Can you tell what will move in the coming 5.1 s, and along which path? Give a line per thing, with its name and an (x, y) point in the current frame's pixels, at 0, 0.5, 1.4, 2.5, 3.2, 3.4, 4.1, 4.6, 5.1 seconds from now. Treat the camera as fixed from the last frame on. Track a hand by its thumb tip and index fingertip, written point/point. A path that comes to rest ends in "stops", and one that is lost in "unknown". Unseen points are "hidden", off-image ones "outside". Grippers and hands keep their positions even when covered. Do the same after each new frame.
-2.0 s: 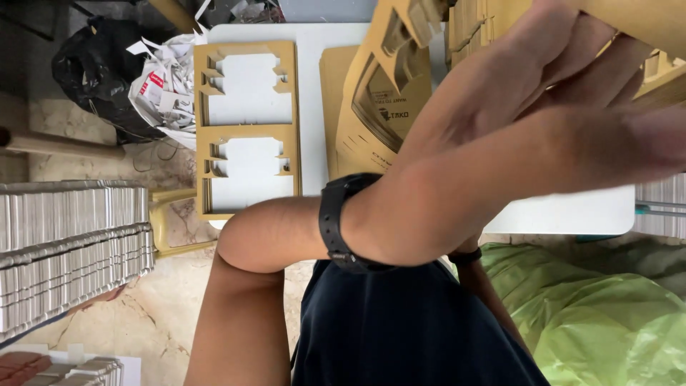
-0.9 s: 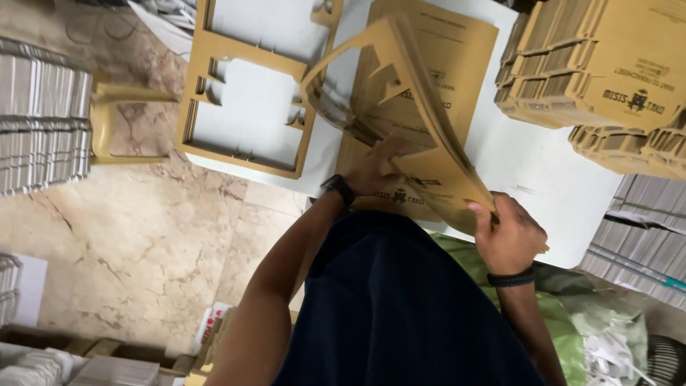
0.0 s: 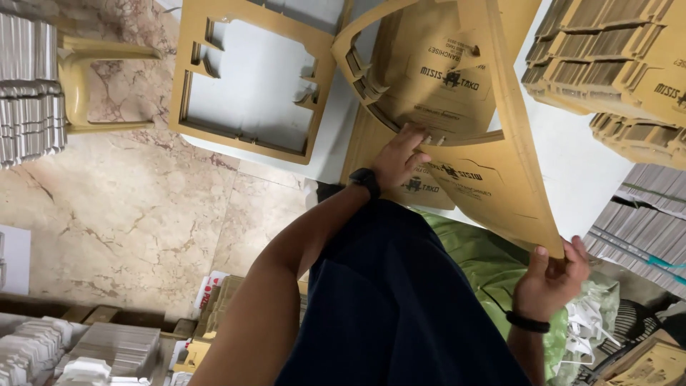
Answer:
brown die-cut cardboard sheet bundle (frames): (466, 145) (466, 138) (510, 134) (441, 104) (438, 107) (437, 108) (438, 105) (431, 110) (445, 105)
left hand: (429, 154)/(431, 139) (434, 150)/(431, 133) (491, 98)/(518, 71) (368, 163)/(360, 163) (379, 176)/(361, 164) (374, 173)/(355, 163) (357, 169)/(345, 173) (385, 175)/(374, 181) (369, 187)/(364, 180)
right hand: (544, 247)/(564, 243) (524, 228)/(560, 214) (547, 227)/(537, 210) (458, 182)/(452, 176) (447, 185)/(463, 182) (410, 177)/(414, 183) (369, 176)/(376, 190) (373, 168)/(371, 171) (368, 176)/(379, 189)

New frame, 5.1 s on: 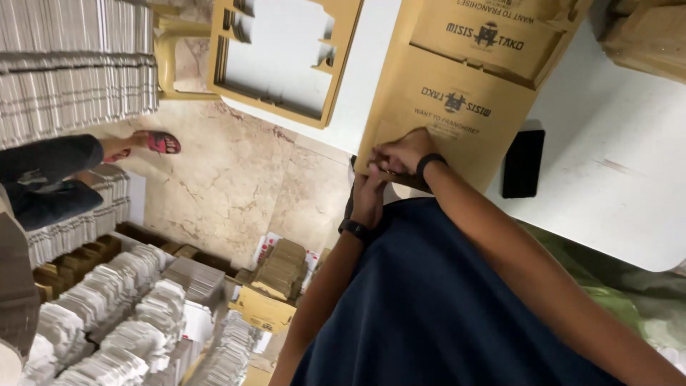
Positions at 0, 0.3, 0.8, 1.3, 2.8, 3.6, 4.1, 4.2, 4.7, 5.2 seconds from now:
brown die-cut cardboard sheet bundle (frames): (469, 70) (468, 75) (469, 75) (468, 72) (444, 80) (446, 84) (452, 85) (456, 86) (449, 77) (448, 86)
left hand: (377, 158)/(376, 151) (364, 164)/(383, 165) (389, 163)/(399, 171) (364, 151)/(345, 151) (375, 88)/(363, 68) (389, 81)/(371, 84) (403, 73)/(380, 81) (402, 83)/(385, 85) (364, 96)/(360, 85) (369, 109)/(364, 96)
right hand: (376, 146)/(387, 161) (414, 178)/(427, 190) (416, 179)/(426, 189) (412, 171)/(422, 187) (449, 194)/(423, 214) (389, 91)/(392, 110) (383, 108)/(394, 126) (389, 109)/(391, 125) (395, 88)/(390, 106) (373, 134)/(384, 138)

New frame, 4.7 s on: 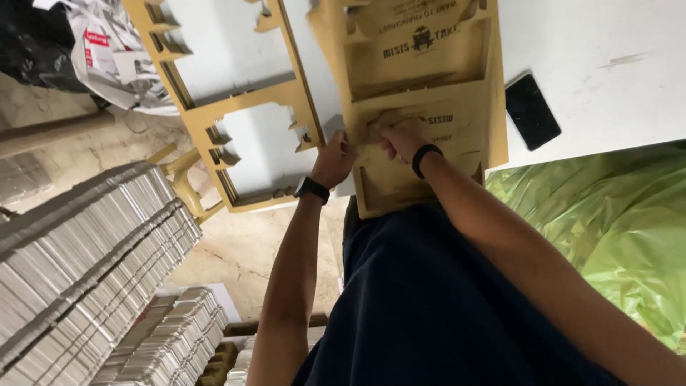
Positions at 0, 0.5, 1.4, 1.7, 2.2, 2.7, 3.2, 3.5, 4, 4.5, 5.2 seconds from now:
brown die-cut cardboard sheet bundle (frames): (420, 94) (424, 99) (423, 97) (425, 97) (421, 100) (420, 105) (433, 85) (421, 94) (416, 93) (424, 90) (430, 95)
left hand: (357, 150)/(349, 142) (367, 157)/(357, 149) (367, 162)/(373, 175) (386, 164)/(384, 183) (380, 153)/(363, 154) (368, 157)/(353, 150) (399, 142)/(394, 148) (372, 154)/(358, 145) (368, 150)/(352, 136) (451, 136)/(411, 98) (487, 115)/(406, 88)
right hand: (379, 132)/(384, 150) (383, 172)/(394, 172) (365, 155)/(384, 168) (378, 156)/(393, 162) (390, 185)/(397, 190) (375, 141)/(380, 166) (382, 143)/(392, 156) (386, 153)/(390, 166) (470, 114)/(485, 114) (480, 116)/(485, 111) (484, 114)/(487, 114)

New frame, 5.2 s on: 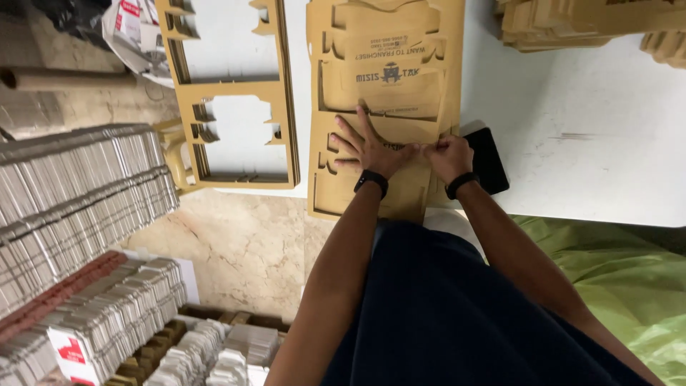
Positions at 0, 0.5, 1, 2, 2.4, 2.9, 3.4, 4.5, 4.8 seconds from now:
left hand: (421, 147)/(355, 106) (416, 144)/(350, 106) (410, 146)/(348, 108) (404, 163)/(348, 123) (387, 149)/(348, 114) (364, 139)/(349, 106) (396, 165)/(392, 176) (400, 185)/(383, 129) (410, 159)/(372, 122)
right hand: (429, 147)/(433, 149) (411, 126)/(429, 134) (412, 137)/(440, 160) (420, 180)/(427, 177) (416, 177)/(424, 175) (414, 177)/(420, 176) (406, 178)/(411, 180) (410, 188)/(428, 189) (405, 175)/(415, 186)

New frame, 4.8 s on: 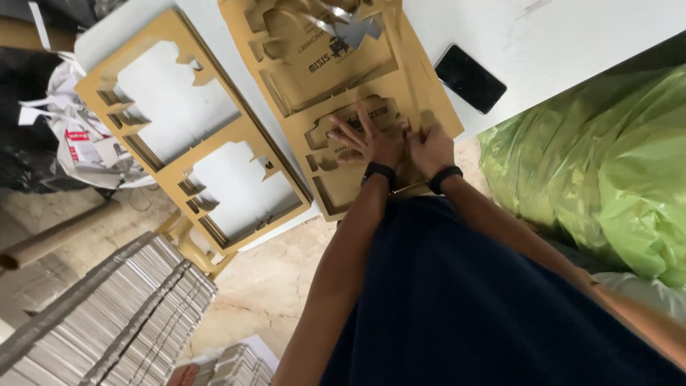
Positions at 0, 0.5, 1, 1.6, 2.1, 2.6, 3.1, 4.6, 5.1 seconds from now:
brown die-cut cardboard sheet bundle (frames): (348, 96) (346, 104) (348, 103) (344, 102) (348, 100) (343, 100) (320, 67) (409, 198) (314, 379)
left hand: (404, 115)/(349, 101) (402, 124)/(349, 102) (390, 112)/(340, 107) (391, 109)/(340, 106) (387, 128)/(339, 109) (324, 139)/(297, 111) (284, 110)/(253, 75) (325, 251)/(319, 214) outside
right hand: (406, 133)/(420, 139) (420, 114)/(421, 132) (398, 107)/(420, 104) (406, 93)/(405, 113) (411, 87)/(420, 101) (410, 89)/(416, 106) (430, 48)/(432, 64) (461, 134)/(433, 125) (417, 190)/(444, 175)

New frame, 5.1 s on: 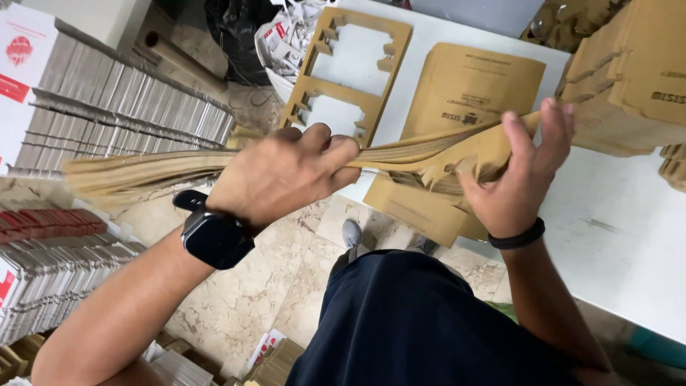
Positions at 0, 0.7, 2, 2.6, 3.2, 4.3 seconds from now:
brown die-cut cardboard sheet bundle (frames): (322, 163) (178, 155) (313, 59) (300, 65) (331, 78) (327, 56)
stack of printed brown cardboard box blanks: (420, 202) (420, 202) (420, 202) (420, 202) (420, 202) (433, 188)
left hand: (329, 157)/(330, 155) (193, 144)/(205, 156) (267, 70)/(268, 44) (264, 74)/(270, 54) (302, 94)/(305, 69) (320, 96)/(317, 67)
right hand: (466, 156)/(507, 120) (337, 138)/(345, 123) (358, 90)/(373, 63) (341, 103)/(357, 76) (354, 108)/(372, 86) (389, 142)/(410, 131)

